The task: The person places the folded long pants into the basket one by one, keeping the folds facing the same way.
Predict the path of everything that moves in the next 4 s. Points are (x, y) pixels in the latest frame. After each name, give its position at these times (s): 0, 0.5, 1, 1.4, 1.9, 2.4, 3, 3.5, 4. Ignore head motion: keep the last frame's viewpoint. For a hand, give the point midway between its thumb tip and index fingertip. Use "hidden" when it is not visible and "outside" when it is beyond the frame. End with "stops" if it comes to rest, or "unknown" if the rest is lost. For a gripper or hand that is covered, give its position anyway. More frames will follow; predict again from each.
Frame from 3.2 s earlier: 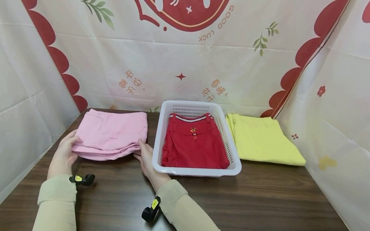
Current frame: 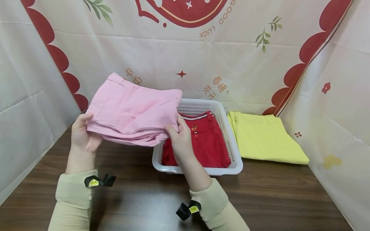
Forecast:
folded pink pants: (134, 112) (146, 110) (154, 107) (160, 109) (164, 114) (172, 119) (175, 119) (185, 119) (198, 121)
right hand: (173, 117) (187, 115) (198, 114) (213, 108) (214, 108) (219, 106) (214, 112) (221, 111) (229, 110)

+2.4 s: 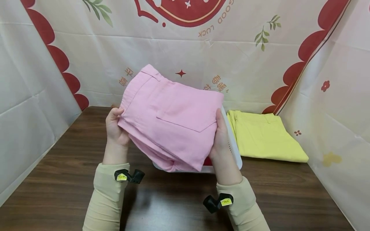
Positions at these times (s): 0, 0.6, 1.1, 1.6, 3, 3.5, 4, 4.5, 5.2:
folded pink pants: (172, 118) (175, 118) (184, 118) (197, 120) (181, 131) (184, 138) (189, 135) (192, 123) (191, 127)
left hand: (133, 106) (127, 99) (139, 99) (166, 109) unknown
right hand: (218, 105) (213, 111) (220, 110) (228, 109) (230, 111) (220, 124) (221, 127) (227, 120) (223, 118)

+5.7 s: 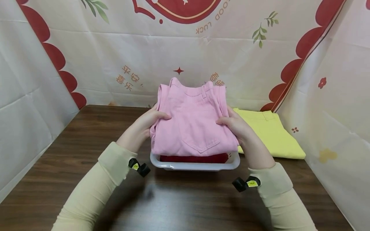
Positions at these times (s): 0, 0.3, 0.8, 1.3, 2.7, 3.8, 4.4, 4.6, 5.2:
folded pink pants: (193, 121) (193, 124) (195, 128) (195, 134) stops
left hand: (175, 108) (179, 111) (182, 117) (184, 124) (190, 142) (188, 143) (188, 130) (185, 133) (186, 128)
right hand: (222, 111) (221, 114) (221, 119) (219, 124) (209, 143) (212, 142) (212, 126) stops

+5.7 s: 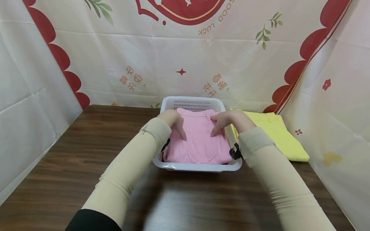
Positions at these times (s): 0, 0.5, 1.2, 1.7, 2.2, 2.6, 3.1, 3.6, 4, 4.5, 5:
left hand: (189, 131) (187, 134) (183, 143) (182, 144) (182, 142) (183, 136) (187, 109) (184, 116) (183, 114) (181, 110) (184, 107)
right hand: (216, 127) (220, 130) (221, 139) (219, 140) (221, 140) (221, 142) (222, 148) (223, 156) stops

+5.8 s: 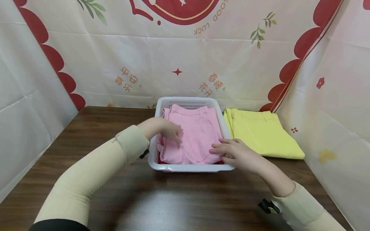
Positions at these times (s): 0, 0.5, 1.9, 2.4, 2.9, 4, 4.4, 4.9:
left hand: (188, 135) (185, 147) (181, 149) (190, 151) (206, 139) (243, 126) (254, 128) (265, 133)
right hand: (221, 155) (221, 157) (220, 158) (226, 151) (243, 137) (282, 127) (290, 127) (298, 130)

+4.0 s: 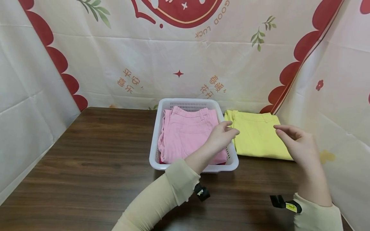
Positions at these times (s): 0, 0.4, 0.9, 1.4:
left hand: (243, 127) (254, 130) (265, 135) (258, 142)
right hand: (282, 129) (290, 129) (297, 131) (298, 133)

